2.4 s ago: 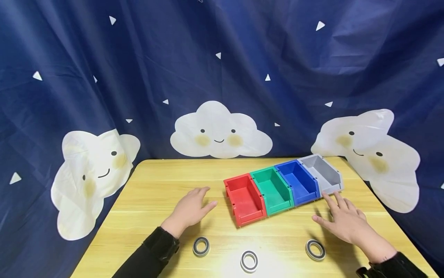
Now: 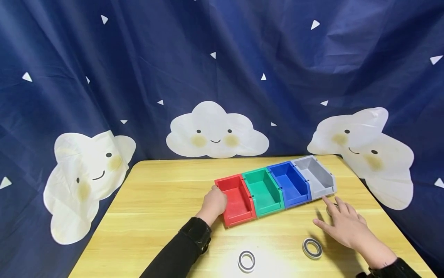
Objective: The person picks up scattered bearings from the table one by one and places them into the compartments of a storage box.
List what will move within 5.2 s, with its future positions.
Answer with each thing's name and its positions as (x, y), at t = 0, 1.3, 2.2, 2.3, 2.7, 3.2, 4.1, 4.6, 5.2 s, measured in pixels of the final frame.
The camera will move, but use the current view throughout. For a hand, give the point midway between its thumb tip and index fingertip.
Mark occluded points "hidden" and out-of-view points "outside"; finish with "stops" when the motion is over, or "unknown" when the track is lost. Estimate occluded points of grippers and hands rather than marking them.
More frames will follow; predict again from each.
four-color compartment storage box: (276, 190) (251, 198) (245, 202) stops
left hand: (218, 193) (192, 194) (187, 195) stops
right hand: (320, 209) (316, 210) (320, 210) (320, 210) (321, 209) (324, 207) (327, 207) (327, 210) (329, 212)

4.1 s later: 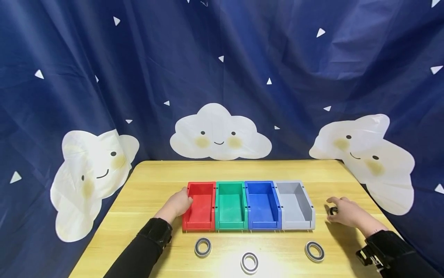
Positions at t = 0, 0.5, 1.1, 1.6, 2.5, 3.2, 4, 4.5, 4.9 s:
black and silver ring bearing: (335, 212) (335, 211) (333, 212) (333, 212) (333, 212) (335, 210) (328, 205) (324, 201) (319, 197)
right hand: (329, 211) (329, 214) (331, 215) (332, 214) (331, 215) (332, 213) (327, 208) (321, 203) (315, 198)

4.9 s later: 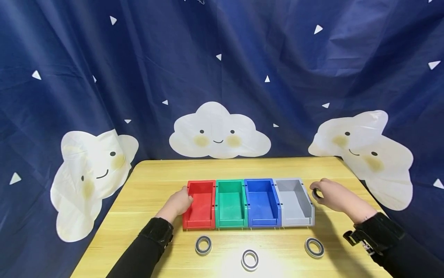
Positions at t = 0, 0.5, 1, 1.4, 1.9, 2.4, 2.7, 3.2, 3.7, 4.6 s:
black and silver ring bearing: (318, 194) (308, 189) (300, 187) (294, 189) (290, 191) (288, 193) (287, 195) (287, 197) stops
right hand: (314, 195) (304, 193) (297, 190) (291, 192) (287, 194) (286, 196) (286, 198) (284, 199) stops

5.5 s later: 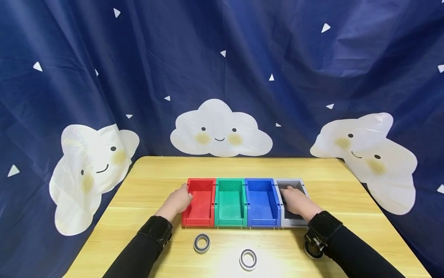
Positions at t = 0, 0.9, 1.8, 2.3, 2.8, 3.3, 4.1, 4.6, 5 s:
right hand: (283, 198) (283, 197) (285, 199) (287, 206) (302, 223) (305, 239) (305, 253) stops

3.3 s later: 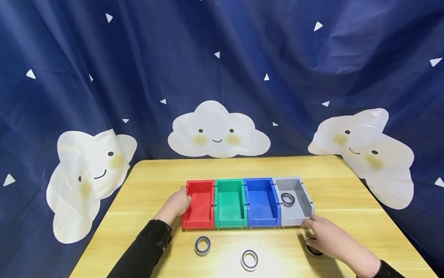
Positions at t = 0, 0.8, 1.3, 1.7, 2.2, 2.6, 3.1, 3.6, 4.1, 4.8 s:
black and silver ring bearing: (314, 248) (312, 246) (312, 247) (312, 247) (312, 247) (313, 245) (312, 238) (310, 230) (306, 220) (296, 210)
right hand: (306, 238) (306, 251) (307, 252) (307, 253) (308, 253) (308, 251) (307, 243) (305, 235) (301, 225) (292, 215)

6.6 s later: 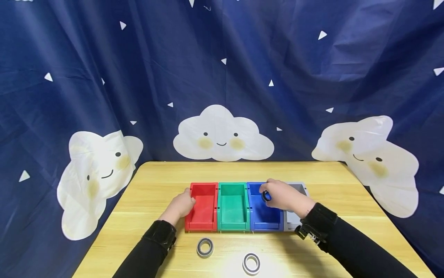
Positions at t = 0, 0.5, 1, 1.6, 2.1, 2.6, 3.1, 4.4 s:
black and silver ring bearing: (267, 196) (261, 198) (258, 202) (257, 204) stops
right hand: (263, 199) (259, 201) (257, 205) (256, 208) stops

